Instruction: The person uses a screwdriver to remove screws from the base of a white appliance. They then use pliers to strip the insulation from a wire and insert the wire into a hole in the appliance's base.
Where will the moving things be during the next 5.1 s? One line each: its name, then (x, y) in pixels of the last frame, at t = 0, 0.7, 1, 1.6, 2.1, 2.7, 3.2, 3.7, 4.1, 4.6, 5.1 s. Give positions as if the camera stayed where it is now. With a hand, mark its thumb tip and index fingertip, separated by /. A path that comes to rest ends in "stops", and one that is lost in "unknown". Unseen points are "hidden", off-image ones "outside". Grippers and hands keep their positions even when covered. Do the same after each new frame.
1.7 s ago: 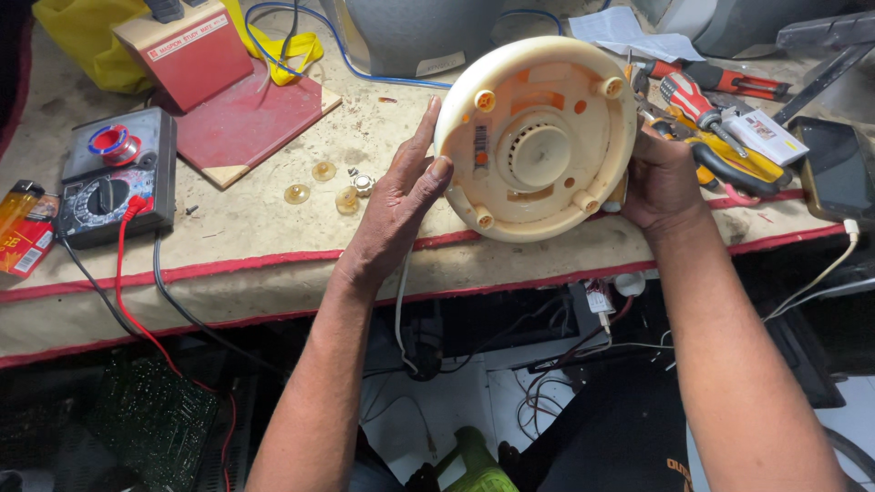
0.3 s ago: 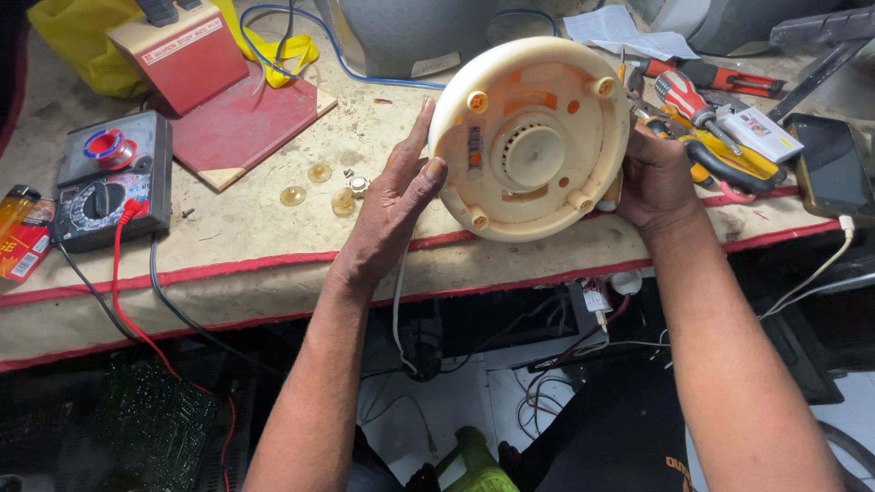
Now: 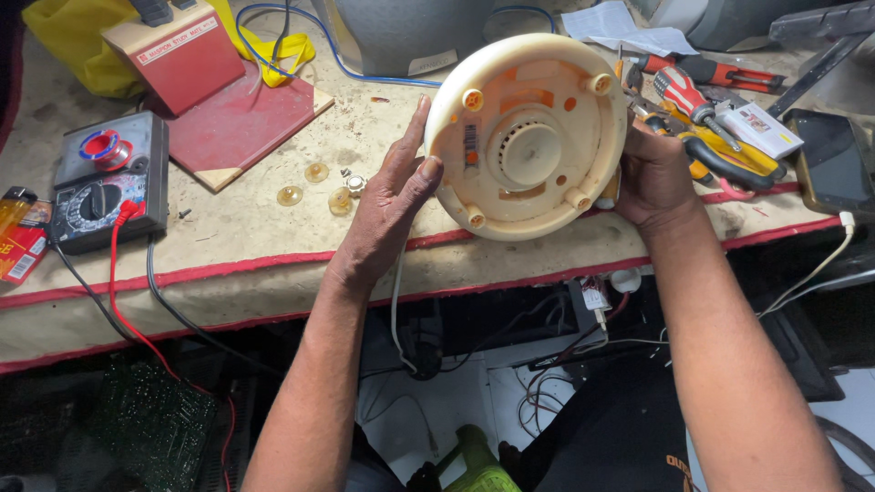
cream round appliance base: (526, 137) (525, 136) (524, 137) (524, 136) (526, 137) (529, 144) (538, 152) (533, 153) (531, 151) (537, 152) (536, 164)
thin yellow screwdriver shaft: (618, 68) (617, 68) (615, 68) (617, 69) (617, 66) (622, 70) (641, 78) (623, 79) (619, 76) (684, 97) (661, 285)
yellow and white screwdriver handle: (608, 193) (607, 194) (605, 194) (607, 193) (607, 194) hidden hidden hidden hidden (635, 179) (609, 351)
left hand: (439, 166)/(424, 105) (436, 170)/(425, 110) (436, 171)/(426, 112) (437, 172)/(428, 112) (437, 170)/(430, 114) (445, 175)/(430, 109) (455, 186)/(440, 118) (454, 188)/(439, 120) (451, 185)/(441, 119) (447, 184)/(438, 115) (453, 230)/(409, 158)
right hand: (611, 132)/(586, 114) (601, 133)/(576, 115) (609, 138)/(581, 114) (612, 136)/(586, 121) (614, 138)/(591, 118) (623, 114)/(587, 104) (640, 90)/(590, 84) (606, 133)/(599, 107) (573, 165)/(597, 105) (669, 129)/(651, 103) (645, 320)/(623, 302)

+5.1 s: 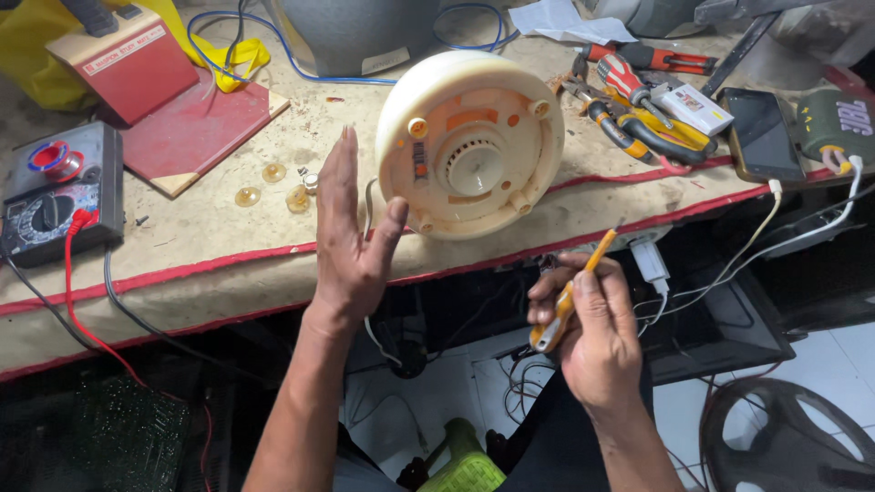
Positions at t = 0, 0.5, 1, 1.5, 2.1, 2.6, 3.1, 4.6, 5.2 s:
cream round appliance base: (470, 145) (470, 145) (470, 145) (470, 145) (470, 145) (473, 127) (469, 121) stops
thin yellow screwdriver shaft: (597, 254) (534, 281) (524, 295) (541, 278) (510, 309) (480, 232) (452, 163) (420, 154) (411, 147)
yellow and white screwdriver handle: (555, 321) (487, 349) (475, 367) (357, 308) (346, 189) (325, 198) stops
left hand: (399, 215)/(349, 148) (510, 367)/(479, 330) (482, 389)/(475, 362) (349, 341)/(339, 313) (348, 194)/(336, 151) (415, 119)/(406, 58) (396, 110)/(394, 61) (391, 116)/(392, 67) (395, 118)/(394, 68)
right hand: (585, 289)/(565, 274) (524, 315)/(497, 319) (513, 322)/(493, 332) (556, 313)/(542, 270) (525, 330)/(514, 307) (526, 254)/(542, 250) (478, 193)/(486, 192) (438, 178)/(432, 163) (427, 158)/(418, 150)

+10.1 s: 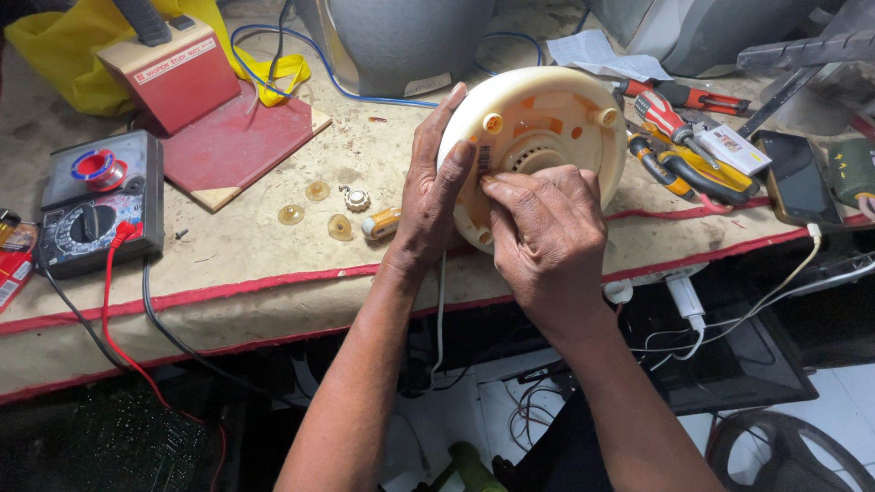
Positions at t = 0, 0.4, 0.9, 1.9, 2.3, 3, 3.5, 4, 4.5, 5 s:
cream round appliance base: (532, 161) (533, 161) (530, 159) (534, 165) (537, 177) (539, 193) stops
thin yellow screwdriver shaft: hidden hidden hidden (560, 252) (600, 295) (602, 333) (497, 379) (473, 414) (447, 451) (447, 443)
orange and black pliers: (654, 164) (654, 164) (654, 164) (654, 164) (654, 164) (654, 164) (654, 164) (643, 146) (703, 103) (762, 321)
left hand: (466, 153)/(461, 102) (467, 154)/(460, 104) (462, 152)/(456, 101) (471, 163)/(461, 106) (474, 187)/(458, 126) (469, 305)/(452, 255) (498, 402)/(514, 376) (472, 450)/(491, 437) (446, 461)/(475, 439) (445, 464)/(466, 434)
right hand: (497, 194)/(487, 192) (497, 196)/(487, 188) (494, 193)/(489, 188) (621, 294)/(652, 281) (663, 340)/(682, 326) (656, 394)/(679, 381) (574, 385)/(581, 363) (646, 174)/(664, 173) (725, 116)/(728, 119) (758, 368)/(787, 318)

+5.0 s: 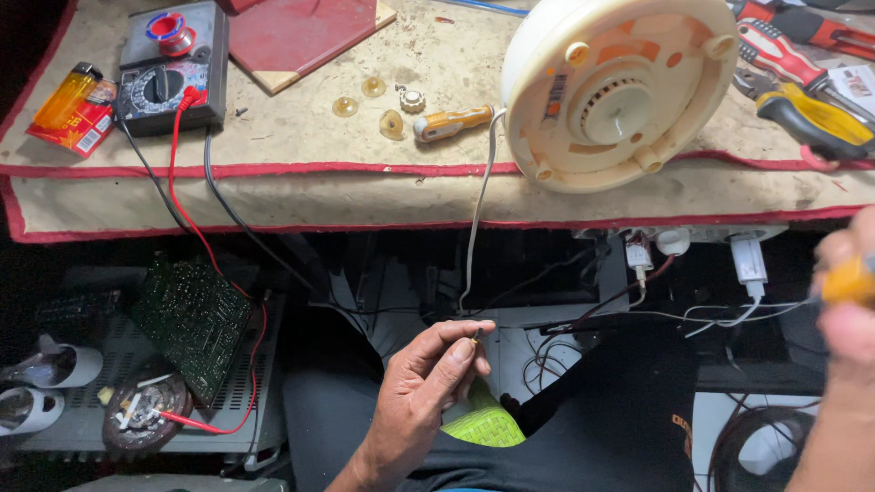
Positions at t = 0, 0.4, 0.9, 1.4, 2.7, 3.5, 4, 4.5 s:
thin yellow screwdriver shaft: (473, 339) (475, 346) (477, 383) (499, 369) (507, 377) (507, 377) (511, 377) (513, 382)
orange and black pliers: (845, 282) (565, 421) (542, 400) (534, 394) (527, 401) stops
left hand: (469, 355)/(493, 335) (484, 360)/(490, 347) (484, 370)/(502, 354) (500, 379)/(507, 368) (508, 386)/(516, 370) (507, 388)/(513, 376) (513, 391)/(516, 380) (512, 395)/(516, 384)
right hand: (823, 332)/outside (583, 409)/(525, 420) (520, 423)/(517, 373) (509, 421)/(507, 410) (506, 425)/(503, 418) (505, 424)/(503, 421) (498, 412)/(489, 400) (490, 413)/(491, 414)

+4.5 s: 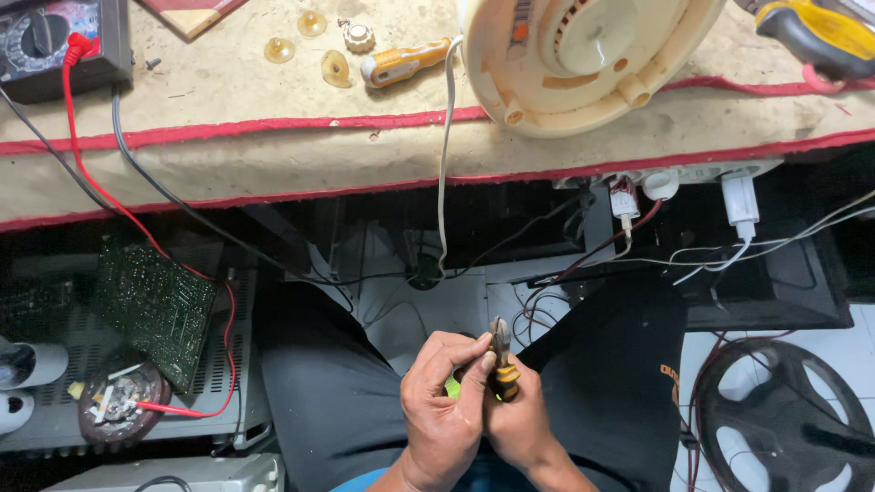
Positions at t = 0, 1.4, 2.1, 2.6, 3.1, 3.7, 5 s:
thin yellow screwdriver shaft: (489, 350) (487, 330) (491, 338) (441, 314) (464, 342) (484, 352) (492, 348)
orange and black pliers: (503, 368) (504, 347) (510, 355) (489, 432) (533, 352) (509, 377) (513, 373)
left hand: (489, 363)/(493, 352) (489, 346)/(484, 357) (489, 356)/(480, 369) (438, 331)/(431, 353) (454, 365)/(477, 392) (476, 370)/(476, 400) (488, 366)/(478, 398)
right hand: (472, 377)/(473, 379) (485, 353)/(482, 366) (485, 365)/(481, 361) (451, 448)/(483, 461) (504, 376)/(487, 357) (485, 406)/(476, 359) (491, 394)/(483, 366)

